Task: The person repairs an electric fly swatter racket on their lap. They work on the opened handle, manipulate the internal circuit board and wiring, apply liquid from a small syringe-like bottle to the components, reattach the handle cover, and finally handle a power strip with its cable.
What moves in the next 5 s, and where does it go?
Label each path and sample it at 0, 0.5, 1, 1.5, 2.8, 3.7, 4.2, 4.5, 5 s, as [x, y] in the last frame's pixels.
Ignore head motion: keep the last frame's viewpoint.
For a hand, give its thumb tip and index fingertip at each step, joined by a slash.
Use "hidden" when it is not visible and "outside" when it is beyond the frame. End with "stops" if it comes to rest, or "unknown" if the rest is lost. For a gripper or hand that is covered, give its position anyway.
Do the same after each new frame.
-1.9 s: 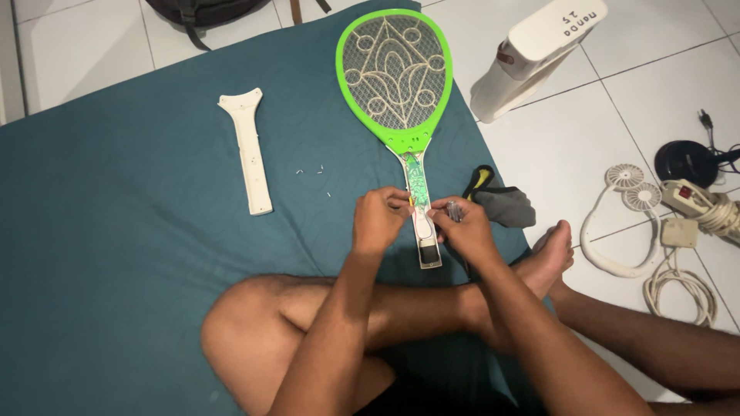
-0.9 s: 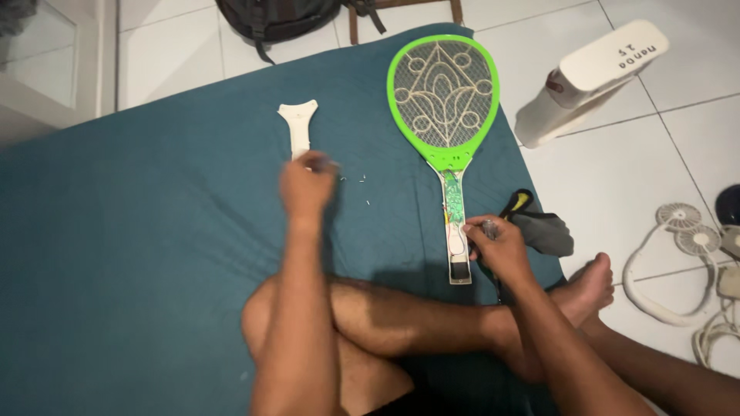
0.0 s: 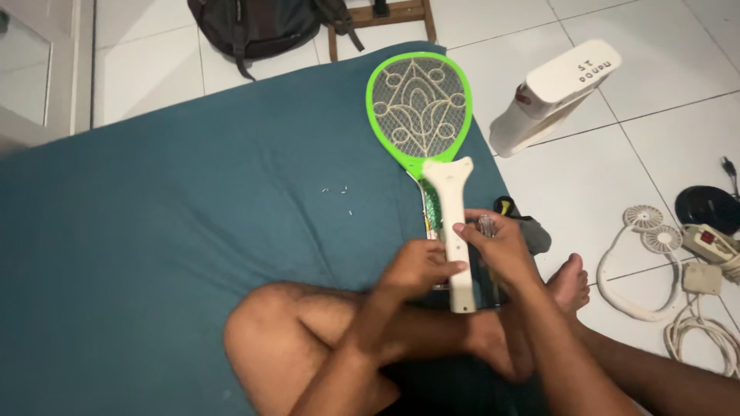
green electric fly swatter racket: [422, 141] [424, 142] [425, 141] [425, 142] [427, 142] [408, 107] [381, 92] [422, 112] [419, 124]
white plastic handle cover: [454, 229] [486, 225] [457, 231] [438, 222] [435, 219] [431, 201] [411, 192] [442, 203] [434, 204]
clear and yellow screwdriver: [488, 233] [515, 222] [490, 228] [465, 220] [465, 224] [469, 246] [458, 257] [490, 287] [491, 270]
left hand: [457, 258]/[459, 247] [421, 188]/[423, 180] [422, 189]/[420, 182] [418, 187]/[405, 172] [428, 181]/[409, 170] [436, 183]/[436, 180] [416, 183]/[420, 177] [452, 189]/[455, 191] [335, 193]/[342, 187]
right hand: [456, 226]/[457, 216] [489, 224]/[485, 206] [466, 227]/[463, 211] [447, 216]/[446, 209] [441, 223]/[450, 203] [437, 238]/[431, 230] [427, 263]/[425, 255] [458, 277]/[453, 256] [449, 271]/[455, 270]

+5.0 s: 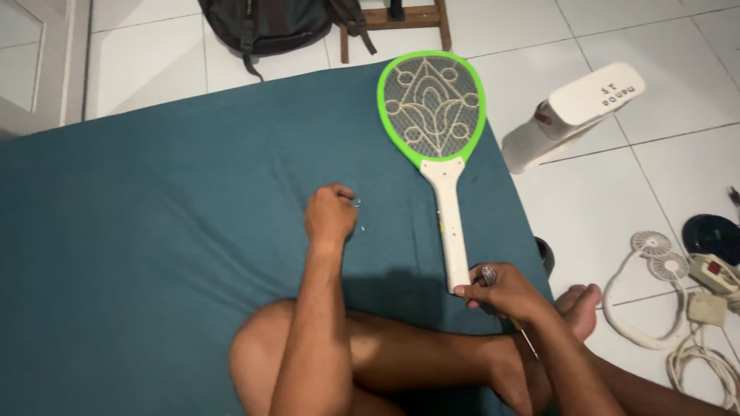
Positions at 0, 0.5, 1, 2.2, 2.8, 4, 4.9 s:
clear and yellow screwdriver: [499, 291] [522, 298] [531, 289] [481, 202] [464, 152] [435, 143] [440, 139]
small silver screw: [358, 200] [358, 201] [359, 203] [425, 167] [428, 169] hidden hidden
left hand: [343, 202]/[350, 196] [341, 206]/[345, 206] [344, 208]/[347, 205] [427, 172]/[427, 162] [428, 176]/[428, 167] [435, 162]/[434, 144] [453, 154]/[443, 135]
right hand: [457, 289]/[462, 288] [487, 270]/[483, 272] [512, 248]/[503, 252] [516, 166]/[495, 186] [461, 128]/[466, 143] [432, 140]/[447, 122] [435, 132]/[466, 133]

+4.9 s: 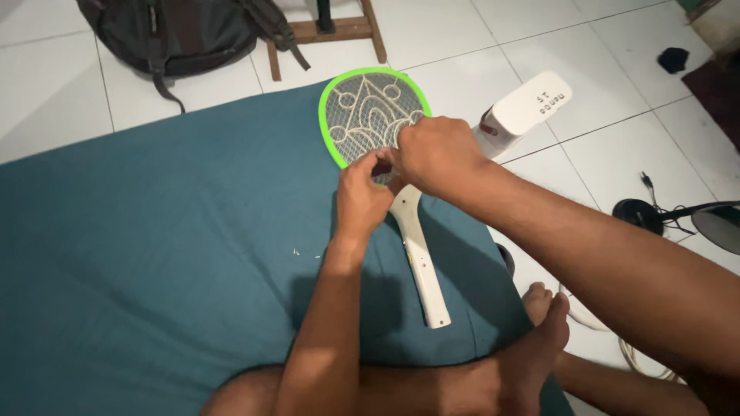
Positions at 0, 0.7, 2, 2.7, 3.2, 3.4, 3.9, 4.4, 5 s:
clear and yellow screwdriver: [393, 162] [384, 179] [446, 164] [430, 176] [410, 181] [415, 175] stops
small silver screw: [297, 253] [297, 253] [397, 196] [399, 201] hidden hidden hidden hidden hidden
left hand: [408, 175]/[395, 157] [282, 244]/[286, 230] [395, 201]/[396, 197] [393, 208]/[394, 196] [411, 197]/[408, 181] [406, 189]/[409, 173] [418, 188]/[410, 165] [424, 182]/[417, 166] [425, 191]/[417, 164]
right hand: [387, 156]/[419, 152] [388, 174]/[391, 152] [452, 155]/[468, 154] [434, 171]/[439, 154] [407, 174]/[433, 171] [417, 173]/[408, 148] [404, 168]/[425, 154] [400, 170]/[423, 136] [410, 167]/[430, 166]

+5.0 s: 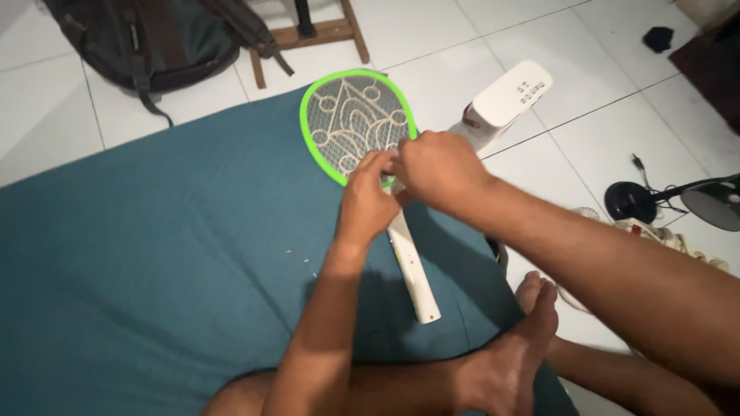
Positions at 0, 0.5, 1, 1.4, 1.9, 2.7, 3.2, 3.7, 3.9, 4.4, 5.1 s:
clear and yellow screwdriver: [394, 169] [384, 173] [442, 147] [464, 170] [444, 177] [443, 168] [441, 164] [430, 165] [428, 167] [421, 160] [413, 160]
small silver screw: [289, 251] hidden hidden hidden hidden [405, 183] [404, 182] [401, 184] hidden hidden hidden
left hand: [410, 188]/[400, 162] [331, 185]/[323, 156] [286, 236]/[286, 229] [302, 236]/[302, 227] [298, 220]/[296, 221] [397, 184]/[399, 176] [394, 184]/[396, 175] [394, 189]/[396, 173] [395, 190]/[397, 177] [399, 193]/[404, 175] [417, 166]/[409, 156]
right hand: [393, 166]/[413, 163] [380, 165]/[400, 166] [456, 142]/[479, 140] [484, 165]/[493, 166] [456, 174]/[469, 177] [452, 162]/[465, 164] [450, 157]/[463, 161] [434, 164]/[449, 160] [430, 165]/[444, 159] [427, 163]/[420, 146] [429, 160]/[428, 142]

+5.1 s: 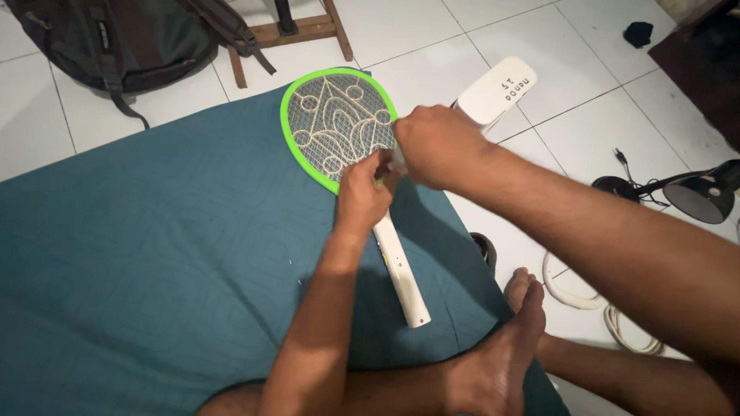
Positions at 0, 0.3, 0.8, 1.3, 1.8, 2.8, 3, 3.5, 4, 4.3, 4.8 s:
clear and yellow screwdriver: [398, 161] [390, 164] [396, 157] [391, 161] [394, 148] [438, 212] [433, 215] [430, 223] [423, 246] [404, 242] [410, 240]
small silver screw: [290, 262] [290, 262] [290, 262] [290, 262] [327, 261] [394, 257] [391, 258] [397, 258] hidden hidden hidden
left hand: [403, 167]/[394, 156] [404, 172]/[392, 149] [400, 161]/[394, 145] [400, 165]/[398, 151] [284, 235]/[290, 226] [383, 252]/[385, 249] [381, 254]/[382, 251] [388, 259]/[390, 249] [389, 260]/[394, 246] [407, 245]/[404, 233] [414, 244]/[414, 227]
right hand: [415, 161]/[413, 142] [389, 151]/[408, 142] [392, 150]/[423, 143] [403, 169]/[389, 145] [403, 137]/[410, 121] [455, 203]/[468, 199] [449, 205]/[465, 203] [446, 216]/[459, 209] [434, 244]/[438, 228] [403, 238]/[433, 229] [411, 244]/[408, 227]

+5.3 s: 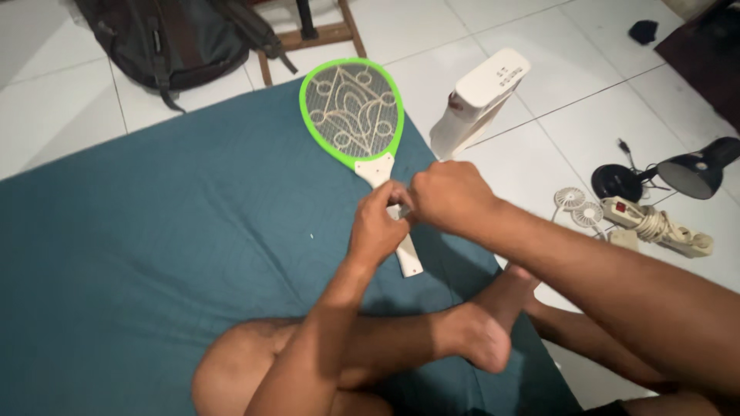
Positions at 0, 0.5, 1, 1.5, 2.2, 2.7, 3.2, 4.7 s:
clear and yellow screwdriver: [407, 205] [410, 199] [403, 210] [445, 195] [441, 205] [451, 228] [432, 243] [420, 248]
small silver screw: [311, 236] [311, 236] hidden hidden [406, 264] [406, 261] hidden hidden
left hand: [416, 210]/[408, 187] [415, 210]/[410, 191] [308, 235]/[310, 223] [313, 225]/[316, 220] [404, 268]/[404, 261] [404, 273]/[404, 258] [409, 269]/[411, 255] [427, 252]/[422, 243]
right hand: [414, 207]/[434, 197] [403, 209]/[413, 184] [401, 211]/[410, 185] [462, 198]/[459, 182] [457, 208]/[456, 194] [467, 227]/[461, 211] [439, 249]/[444, 234] [423, 246]/[444, 248]

